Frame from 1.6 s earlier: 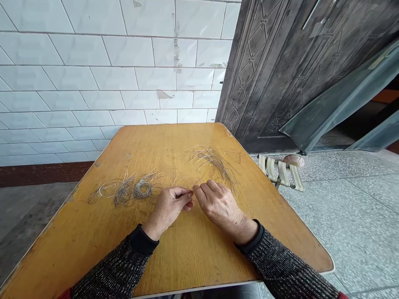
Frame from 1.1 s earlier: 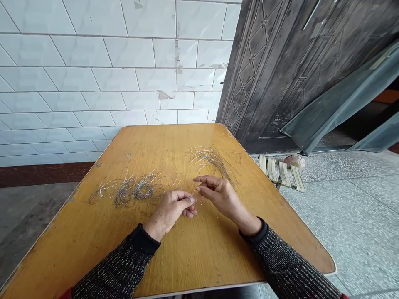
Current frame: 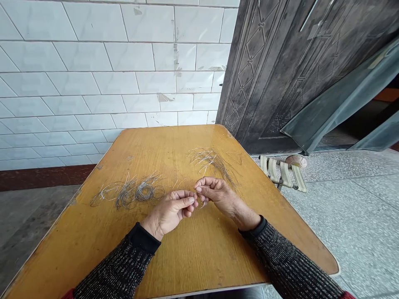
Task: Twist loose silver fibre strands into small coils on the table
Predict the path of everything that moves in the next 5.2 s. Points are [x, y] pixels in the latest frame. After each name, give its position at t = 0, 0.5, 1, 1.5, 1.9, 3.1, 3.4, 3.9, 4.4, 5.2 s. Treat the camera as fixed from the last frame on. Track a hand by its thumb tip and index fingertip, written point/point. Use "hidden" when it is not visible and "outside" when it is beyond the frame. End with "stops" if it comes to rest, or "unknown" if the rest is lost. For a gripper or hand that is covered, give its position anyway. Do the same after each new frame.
left hand: [197, 201]/[196, 200] [196, 199]/[196, 198] [197, 201]/[195, 203] [196, 194]/[193, 195] [195, 197]/[195, 202] [194, 192]/[194, 199] [195, 196]/[194, 201] stops
right hand: [196, 189]/[196, 191] [199, 185]/[199, 189] [195, 195]/[195, 195] [198, 188]/[199, 186] [198, 195]/[197, 197] [195, 190]/[195, 188] [195, 191]/[194, 186] [193, 189]/[196, 185] [199, 182]/[198, 181] [205, 176]/[206, 175]

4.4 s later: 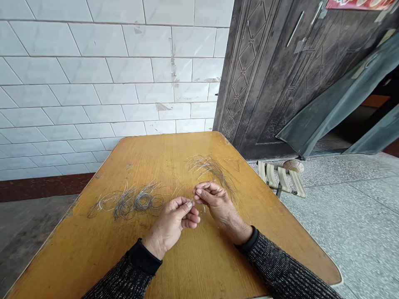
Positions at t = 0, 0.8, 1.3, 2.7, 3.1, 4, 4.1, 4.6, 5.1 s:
silver fibre strand: [198, 206] [198, 205] [193, 199] [189, 199] [193, 201] stops
left hand: [195, 203]/[193, 206] [195, 203]/[193, 206] [188, 196]/[187, 201] [186, 196]/[186, 196] [189, 199]/[188, 202] [194, 202]/[192, 205] [194, 202]/[192, 204] [192, 201]/[189, 203] [191, 201]/[189, 203]
right hand: [198, 191]/[197, 189] [203, 184]/[204, 182] [208, 179]/[203, 180] [196, 196]/[195, 197] [206, 185]/[201, 184] [200, 191]/[198, 192] [201, 191]/[198, 191] [201, 189]/[201, 190] [204, 188]/[200, 189]

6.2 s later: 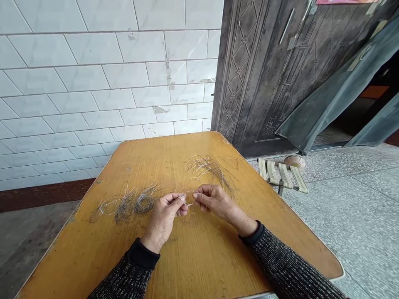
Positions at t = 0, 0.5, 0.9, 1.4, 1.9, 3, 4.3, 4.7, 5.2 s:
left hand: [187, 197]/[186, 199] [186, 197]/[188, 198] [187, 198]/[186, 199] [184, 199]/[184, 203] [186, 198]/[188, 198] [186, 196]/[186, 202] [183, 196]/[182, 200] [181, 197]/[181, 199] [182, 197]/[178, 197]
right hand: [192, 194]/[197, 200] [194, 191]/[198, 200] [189, 206]/[188, 201] [189, 205]/[188, 209] [192, 195]/[191, 204] [190, 197]/[193, 205] [188, 203]/[189, 208] [191, 202]/[192, 208] [189, 205]/[190, 210]

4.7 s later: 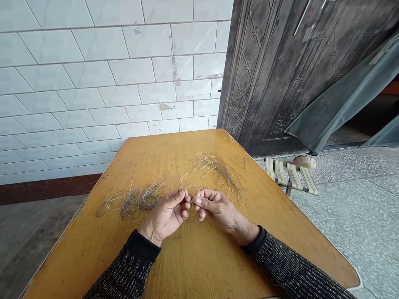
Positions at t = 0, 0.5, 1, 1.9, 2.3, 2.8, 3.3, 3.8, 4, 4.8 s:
silver fibre strand: [191, 195] [190, 199] [192, 195] [183, 201] stops
left hand: [186, 195]/[186, 197] [187, 195]/[183, 195] [188, 194]/[185, 193] [165, 180]/[167, 182] [167, 181]/[170, 184] [172, 183]/[175, 186] [178, 185]/[181, 189] [180, 186]/[183, 190] stops
right hand: [196, 200]/[197, 206] [195, 203]/[195, 208] [199, 191]/[198, 196] [188, 194]/[194, 200] [186, 199]/[190, 206] [195, 195]/[194, 199] [242, 169]/[239, 171] [222, 180]/[226, 184] [227, 179]/[228, 183] [218, 183]/[223, 188]

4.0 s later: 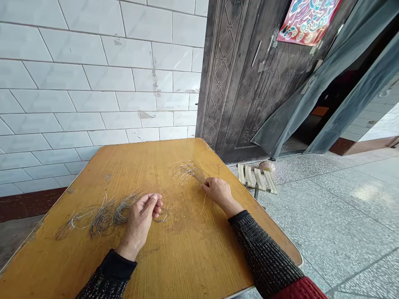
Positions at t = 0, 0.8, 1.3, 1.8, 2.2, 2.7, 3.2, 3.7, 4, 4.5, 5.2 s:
silver fibre strand: [204, 200] [204, 200] [206, 197] [205, 193] [197, 197] [190, 205] [177, 190] [174, 194] [175, 197] [171, 196] [169, 199]
left hand: [159, 196]/[162, 200] [160, 196]/[163, 200] [161, 197]/[163, 201] [162, 197]/[164, 201] [155, 195]/[158, 194] [164, 198]/[165, 201] [167, 201]/[170, 200] [168, 202]/[169, 197] [170, 203]/[172, 199] [170, 204]/[172, 195] [169, 205]/[174, 195]
right hand: [204, 186]/[206, 190] [197, 190]/[201, 194] [206, 183]/[206, 188] [206, 178]/[209, 185] [198, 189]/[203, 195] [202, 184]/[195, 188] [185, 188]/[180, 190] [182, 191]/[175, 189] [182, 192]/[181, 189] [180, 200]/[173, 197] [183, 203]/[173, 201]

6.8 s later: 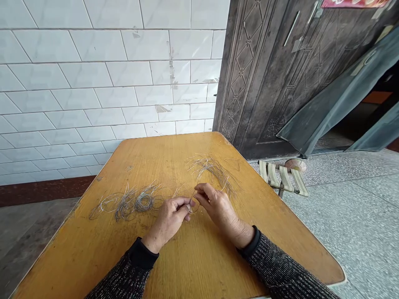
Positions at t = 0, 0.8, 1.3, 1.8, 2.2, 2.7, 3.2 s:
left hand: [191, 205]/[196, 211] [196, 212]/[199, 215] [197, 208]/[197, 215] [190, 202]/[189, 202] [189, 202]/[187, 200] [192, 204]/[190, 202] [193, 204]/[195, 204]
right hand: [197, 194]/[194, 192] [197, 200]/[193, 188] [197, 202]/[189, 191] [192, 198]/[192, 195] [196, 196]/[194, 198] [196, 193]/[198, 199] [194, 196]/[194, 202]

